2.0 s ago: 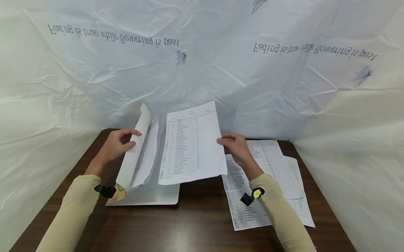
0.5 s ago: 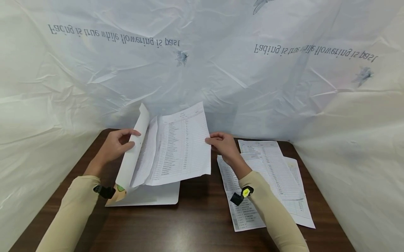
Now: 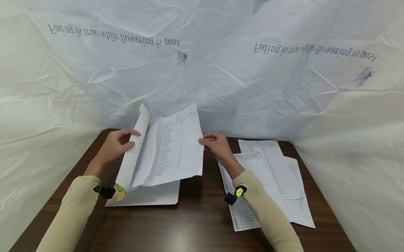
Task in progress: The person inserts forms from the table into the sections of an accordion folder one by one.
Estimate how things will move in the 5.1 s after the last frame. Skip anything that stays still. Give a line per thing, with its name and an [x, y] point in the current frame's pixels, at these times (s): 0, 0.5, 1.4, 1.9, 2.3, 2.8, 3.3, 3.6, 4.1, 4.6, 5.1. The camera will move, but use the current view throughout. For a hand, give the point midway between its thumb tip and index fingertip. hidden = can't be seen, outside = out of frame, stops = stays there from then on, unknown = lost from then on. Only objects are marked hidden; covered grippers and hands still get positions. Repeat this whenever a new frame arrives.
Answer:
white printed form: [174, 148] [172, 149] [165, 151] [161, 152] stops
right hand: [201, 140] [198, 141] [185, 143] [176, 144] [171, 146] [166, 148] [161, 150] [160, 151] [168, 146] [192, 139] [225, 139]

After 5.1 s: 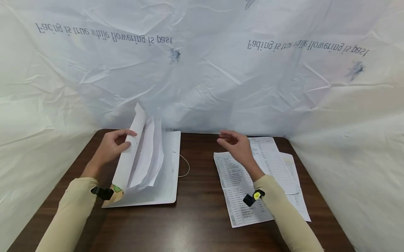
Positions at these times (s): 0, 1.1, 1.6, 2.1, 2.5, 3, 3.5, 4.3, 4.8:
white printed form: [250, 185] [250, 185] [250, 185] [249, 185] [249, 185] [249, 184] [245, 172] [231, 160] [218, 155]
right hand: [221, 137] [266, 164] [267, 172] [267, 175] [268, 176] [270, 174] [270, 163] [257, 154] [244, 147]

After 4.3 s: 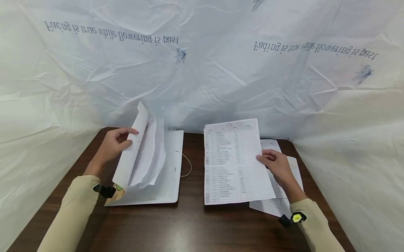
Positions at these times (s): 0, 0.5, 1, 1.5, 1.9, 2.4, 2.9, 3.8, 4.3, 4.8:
white printed form: [235, 162] [222, 156] [214, 156] [206, 152] [201, 151] [197, 150] [193, 147] [181, 150] [178, 151] [174, 151]
right hand: [261, 156] [247, 149] [238, 144] [229, 141] [224, 139] [219, 137] [216, 137] [207, 143] [204, 144] [198, 144]

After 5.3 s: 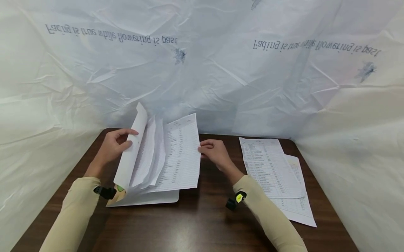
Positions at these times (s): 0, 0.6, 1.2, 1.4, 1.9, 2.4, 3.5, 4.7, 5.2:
white printed form: [175, 154] [169, 154] [167, 156] [166, 156] [164, 158] [165, 159] stops
right hand: [199, 148] [189, 148] [179, 150] [176, 151] [170, 154] [171, 153] [243, 147] [294, 164] [294, 170]

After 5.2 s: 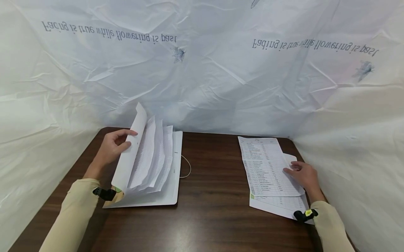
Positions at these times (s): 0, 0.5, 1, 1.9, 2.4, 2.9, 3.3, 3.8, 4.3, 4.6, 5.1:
white printed form: [269, 167] [269, 167] [269, 166] [266, 164] [261, 158] [253, 155] [250, 151] [236, 151] [222, 153] [216, 154] [210, 156]
right hand: [292, 169] [292, 171] [293, 170] [294, 169] [289, 162] [281, 158] [277, 156] [262, 156] [247, 156] [241, 155] [235, 154]

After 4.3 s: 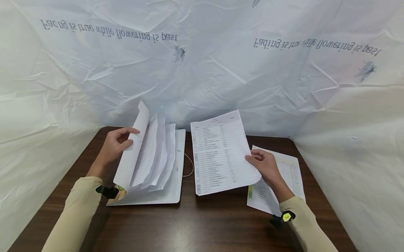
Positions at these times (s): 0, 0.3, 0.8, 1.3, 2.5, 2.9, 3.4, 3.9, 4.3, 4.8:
white printed form: [223, 153] [216, 155] [210, 156] [206, 156] [196, 155] [190, 155] [187, 156] [187, 155] [185, 157] [183, 159]
right hand: [248, 156] [242, 155] [235, 154] [230, 153] [220, 154] [214, 157] [210, 159] [209, 158] [207, 161] [205, 165]

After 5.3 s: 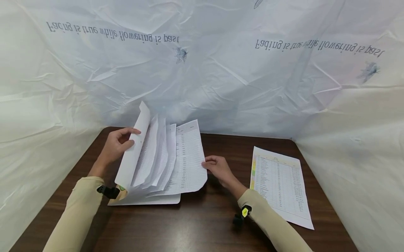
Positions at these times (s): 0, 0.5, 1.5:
right hand: [203, 164] [196, 162] [184, 164]

